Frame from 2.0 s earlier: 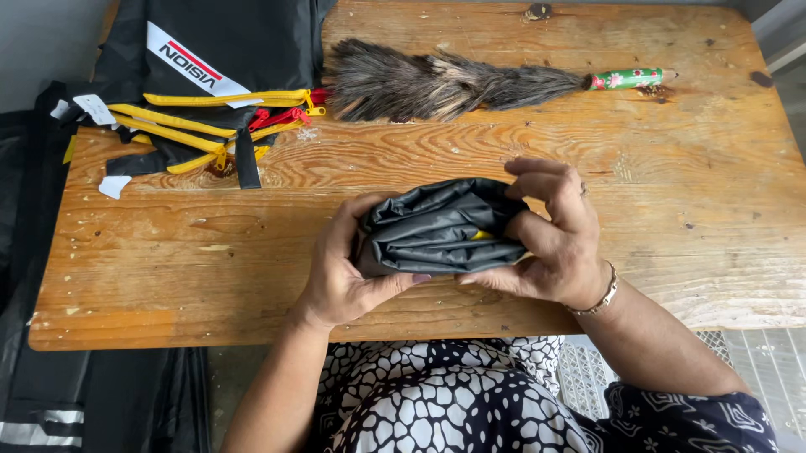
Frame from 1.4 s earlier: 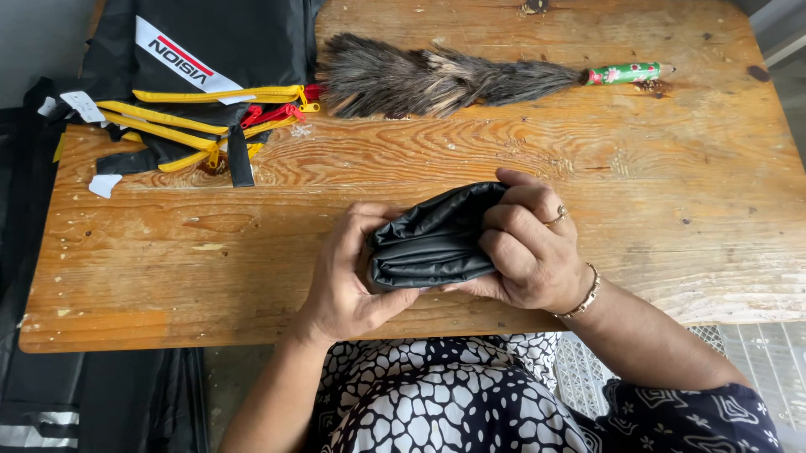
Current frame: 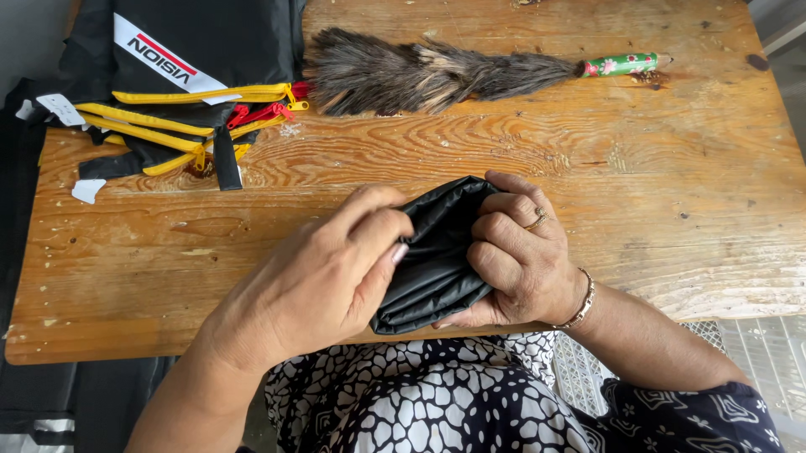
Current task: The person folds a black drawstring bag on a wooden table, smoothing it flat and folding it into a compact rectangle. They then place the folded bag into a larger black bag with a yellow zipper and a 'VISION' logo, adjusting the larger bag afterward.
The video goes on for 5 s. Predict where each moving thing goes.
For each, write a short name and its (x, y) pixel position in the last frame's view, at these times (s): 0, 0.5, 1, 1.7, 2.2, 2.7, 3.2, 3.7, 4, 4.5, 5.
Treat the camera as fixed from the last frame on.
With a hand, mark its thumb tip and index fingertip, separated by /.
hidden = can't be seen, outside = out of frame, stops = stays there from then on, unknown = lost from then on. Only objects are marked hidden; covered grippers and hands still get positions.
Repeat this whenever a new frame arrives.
folded black fabric bag: (435, 255) (432, 257) (457, 203) (456, 208) (451, 208) (454, 207) (470, 184) (448, 182) (450, 185) (482, 211) (470, 188)
left hand: (399, 248)/(408, 235) (404, 238)/(359, 241) (427, 237)/(437, 147) (424, 159)/(391, 180) (406, 165)/(426, 160) (420, 185)/(421, 142) (444, 259)/(430, 152) (422, 238)/(416, 148) (429, 239)/(416, 147) (464, 244)/(454, 161) (448, 184)/(406, 155)
right hand: (440, 325)/(478, 262) (432, 315)/(486, 264) (444, 268)/(500, 231) (452, 259)/(505, 222) (449, 254)/(505, 216) (450, 242)/(510, 210) (477, 213)/(527, 186) (469, 261)/(503, 176) (475, 250)/(496, 196) (531, 196)/(549, 161) (541, 133)/(533, 146)

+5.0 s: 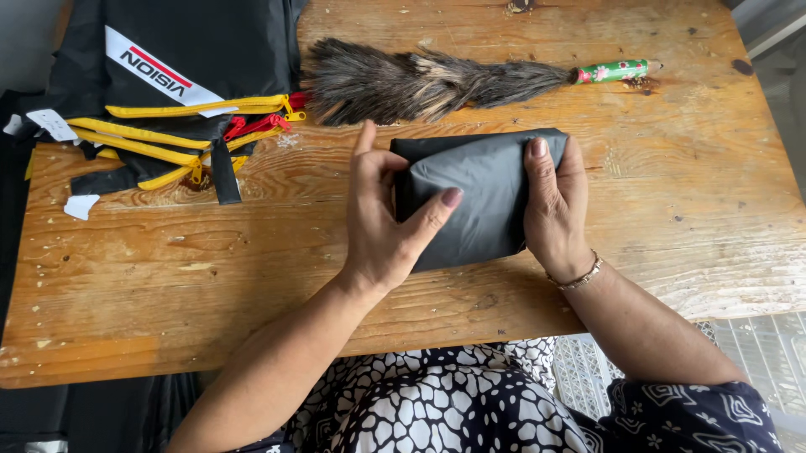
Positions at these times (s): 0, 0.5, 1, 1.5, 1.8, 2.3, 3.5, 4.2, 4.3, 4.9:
folded black fabric bag: (472, 199) (458, 213) (444, 211) (445, 210) (443, 208) (444, 203) (439, 206) (437, 212) (436, 215) (462, 248)
left hand: (452, 197)/(408, 169) (417, 162)/(410, 184) (394, 147)/(378, 154) (396, 148)/(401, 147) (422, 127)/(390, 110) (466, 176)/(446, 120) (474, 198)/(445, 135) (428, 170)/(385, 164) (434, 179)/(413, 169) (452, 223)/(419, 156)
right hand: (540, 143)/(532, 156) (515, 150)/(519, 129) (460, 209)/(485, 124) (426, 239)/(437, 152) (427, 230)/(438, 150) (445, 191)/(435, 134) (437, 205)/(439, 143) (437, 217)/(442, 152) (437, 221)/(438, 155) (455, 240)/(457, 177)

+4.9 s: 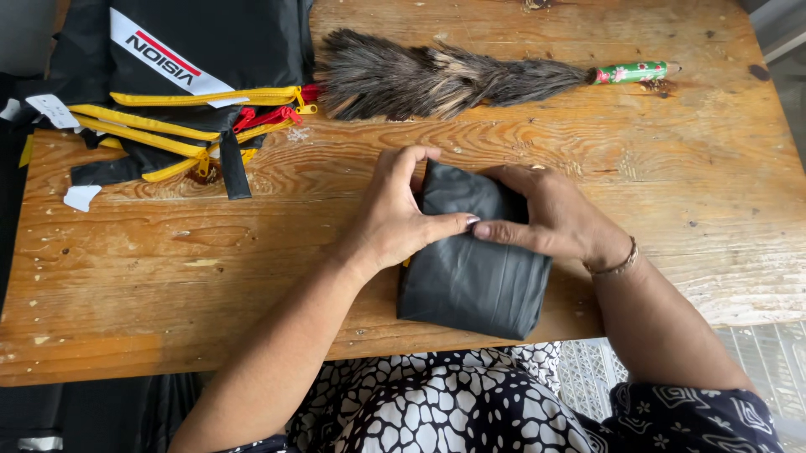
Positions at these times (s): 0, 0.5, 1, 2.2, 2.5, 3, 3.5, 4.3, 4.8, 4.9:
folded black fabric bag: (476, 249) (469, 244) (465, 162) (462, 181) (467, 190) (472, 204) (478, 192) (472, 196) (524, 159) (516, 164)
left hand: (467, 224)/(433, 154) (481, 216)/(440, 121) (449, 176)/(401, 96) (488, 240)/(455, 149) (495, 239)/(447, 182) (508, 254)/(456, 211) (506, 257)/(443, 215) (508, 230)/(414, 216) (429, 170)/(414, 117) (413, 152)/(397, 115)
right hand: (469, 241)/(471, 176) (488, 261)/(475, 213) (482, 200)/(518, 125) (477, 233)/(503, 148) (488, 281)/(497, 150) (499, 199)/(506, 144) (520, 171)/(532, 165) (495, 247)/(528, 161) (506, 203)/(533, 173) (493, 205)/(507, 178)

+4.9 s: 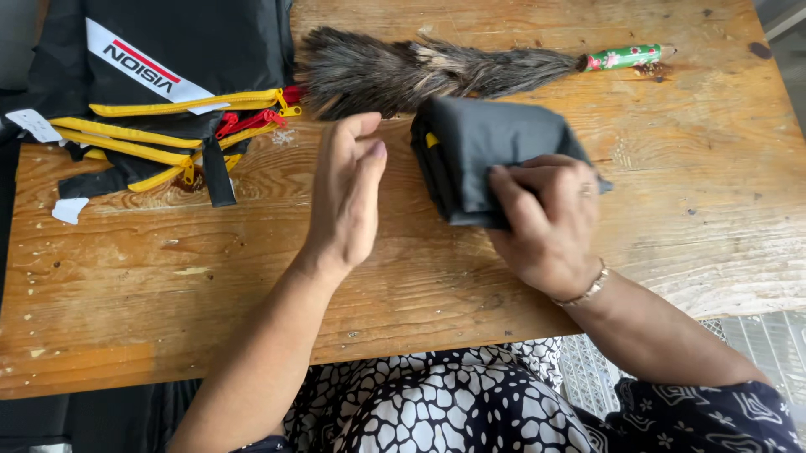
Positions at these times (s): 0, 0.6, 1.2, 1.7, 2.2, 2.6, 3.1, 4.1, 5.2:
folded black fabric bag: (501, 161) (454, 188) (455, 191) (452, 192) (450, 190) (439, 187) (441, 188) (443, 186) (441, 194)
left hand: (394, 153)/(378, 115) (424, 188)/(429, 133) (432, 197)/(431, 145) (436, 200)/(432, 147) (434, 201)/(427, 146) (428, 201)/(416, 148) (427, 198)/(416, 147) (433, 200)/(423, 142) (386, 153)/(408, 122)
right hand: (480, 204)/(492, 176) (476, 235)/(464, 205) (449, 214)/(475, 128) (446, 217)/(471, 134) (446, 218)/(467, 133) (444, 214)/(457, 127) stops

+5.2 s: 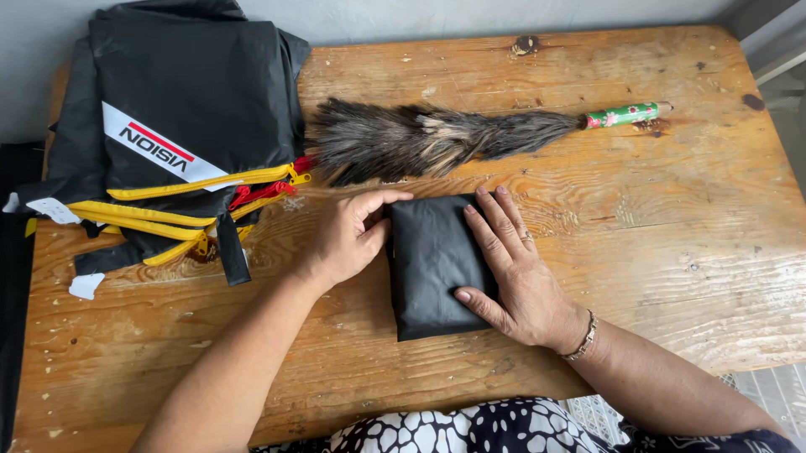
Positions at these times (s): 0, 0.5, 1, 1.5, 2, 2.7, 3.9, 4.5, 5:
left hand: (393, 220)/(414, 192) (385, 214)/(409, 194) (388, 223)/(407, 199) (392, 216)/(411, 195) (387, 215)/(405, 194) (388, 195)/(411, 193) (415, 197)/(414, 206) (410, 200)/(405, 187) (388, 220)/(414, 189)

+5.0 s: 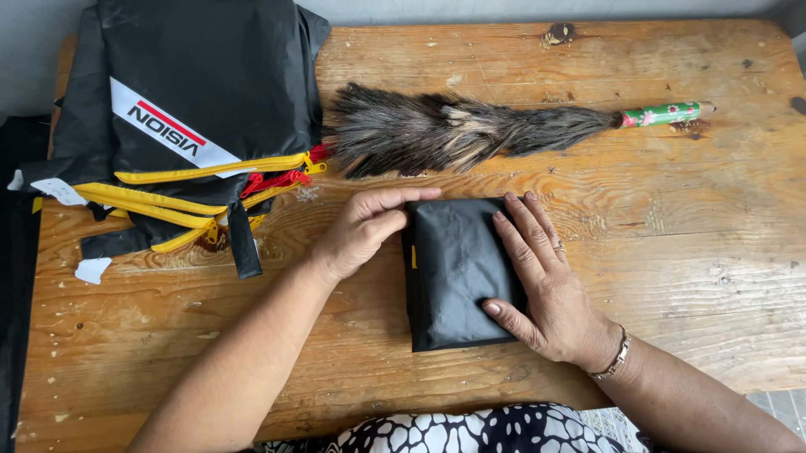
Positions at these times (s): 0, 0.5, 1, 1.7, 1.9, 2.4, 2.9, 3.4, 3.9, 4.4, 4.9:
folded black fabric bag: (469, 273) (469, 271) (469, 271) (469, 274) (468, 274) (467, 274) (469, 273) (501, 252) (511, 248) (507, 251) (515, 251)
left hand: (406, 218)/(435, 186) (420, 210)/(439, 186) (421, 206)/(439, 188) (434, 200)/(445, 201) (461, 241)/(441, 187) (455, 246)/(432, 184) (483, 249)/(410, 174) (486, 290)/(408, 154) (475, 304)/(450, 175) (466, 271)/(449, 204) (467, 277)/(444, 202)
right hand: (480, 308)/(492, 218) (483, 305)/(494, 215) (483, 304)/(496, 214) (479, 305)/(492, 215) (481, 306)/(494, 216) (477, 306)/(490, 217) (479, 306)/(491, 216) (528, 307)/(537, 209) (537, 281)/(547, 215) (511, 274)/(520, 212) (513, 282)/(543, 199)

